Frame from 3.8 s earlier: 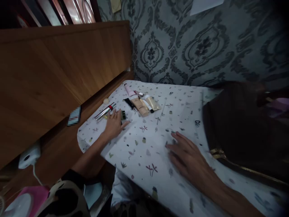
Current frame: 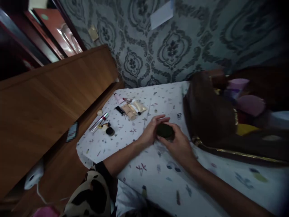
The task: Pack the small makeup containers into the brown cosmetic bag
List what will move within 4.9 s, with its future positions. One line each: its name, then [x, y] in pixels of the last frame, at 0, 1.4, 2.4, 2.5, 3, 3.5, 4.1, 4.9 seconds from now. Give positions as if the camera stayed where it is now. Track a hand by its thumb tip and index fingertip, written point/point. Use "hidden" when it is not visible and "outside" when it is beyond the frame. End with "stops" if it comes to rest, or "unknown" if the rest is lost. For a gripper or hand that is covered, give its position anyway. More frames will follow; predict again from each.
small round jar with dark green lid: [165, 132] [161, 134] [170, 127] [170, 128] [189, 121] [212, 96] [215, 92] hidden
brown cosmetic bag: [237, 118] [237, 118] [237, 118] [237, 118] [230, 117] [234, 119] [232, 119] [230, 119]
left hand: [155, 116]/[165, 116] [147, 113]/[158, 116] [203, 92]/[209, 91] [219, 94]/[222, 100] [202, 104]/[203, 104] [203, 107]/[201, 105] [199, 106]/[209, 106] [198, 106]/[209, 105]
right hand: [158, 134]/[161, 124] [173, 126]/[168, 120] [164, 130]/[169, 116] [163, 131]/[167, 118] [178, 123]/[181, 106] [204, 101]/[205, 81] [213, 99]/[209, 89] [205, 99]/[200, 96]

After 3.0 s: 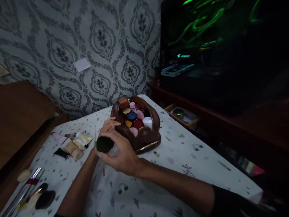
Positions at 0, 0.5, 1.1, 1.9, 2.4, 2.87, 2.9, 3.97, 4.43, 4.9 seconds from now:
small round jar with dark green lid: [106, 146] [116, 121] [125, 113] hidden hidden hidden hidden hidden hidden hidden
brown cosmetic bag: [136, 125] [136, 126] [135, 126] [133, 125] [132, 125] [131, 125] [131, 125] [131, 119] [134, 118] [134, 117]
left hand: [115, 126]/[119, 124] [116, 129]/[117, 126] [115, 128]/[121, 125] [114, 128]/[121, 124] [115, 129]/[121, 125] [115, 129]/[121, 125] [115, 129]/[121, 125] [122, 134]/[126, 125] [124, 136]/[127, 125] [123, 134]/[128, 125]
right hand: [99, 151]/[97, 136] [112, 126]/[109, 113] [125, 118]/[122, 112] [124, 118]/[122, 116] [124, 119]/[122, 117] [127, 123]/[127, 125] [127, 124]/[127, 125] [145, 137]/[144, 141] [154, 142]/[148, 144] [150, 136]/[145, 138]

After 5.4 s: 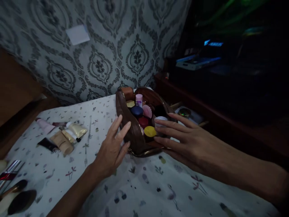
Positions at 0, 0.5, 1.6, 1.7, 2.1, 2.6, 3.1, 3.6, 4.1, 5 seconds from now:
left hand: [128, 142]/[131, 123] [121, 177]/[125, 152] [52, 138]/[51, 134] [49, 131]/[45, 127] [56, 133]/[53, 128] [15, 158]/[12, 153] [31, 152]/[28, 149] [45, 155]/[41, 155] [65, 182]/[63, 164] [94, 169]/[94, 150]
right hand: [162, 146]/[152, 141] [133, 148]/[134, 126] [93, 177]/[87, 169] [93, 176]/[88, 169] [94, 177]/[89, 169] [92, 179]/[90, 169] [92, 179]/[89, 169] [93, 178]/[89, 170] [92, 178]/[89, 171] [94, 177]/[95, 172]

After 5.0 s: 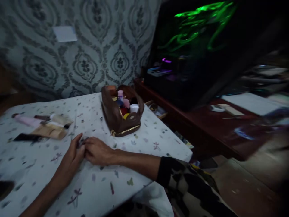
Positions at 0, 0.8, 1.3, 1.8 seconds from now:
beige egg-shaped makeup sponge: hidden [85, 144] [93, 133] [90, 132]
left hand: [84, 145]/[83, 134] [87, 125]/[93, 128] [96, 130]/[96, 126] [79, 118]/[95, 118]
right hand: [83, 155]/[83, 152] [83, 151]/[85, 140] [92, 136]/[90, 130] [88, 134]/[87, 121]

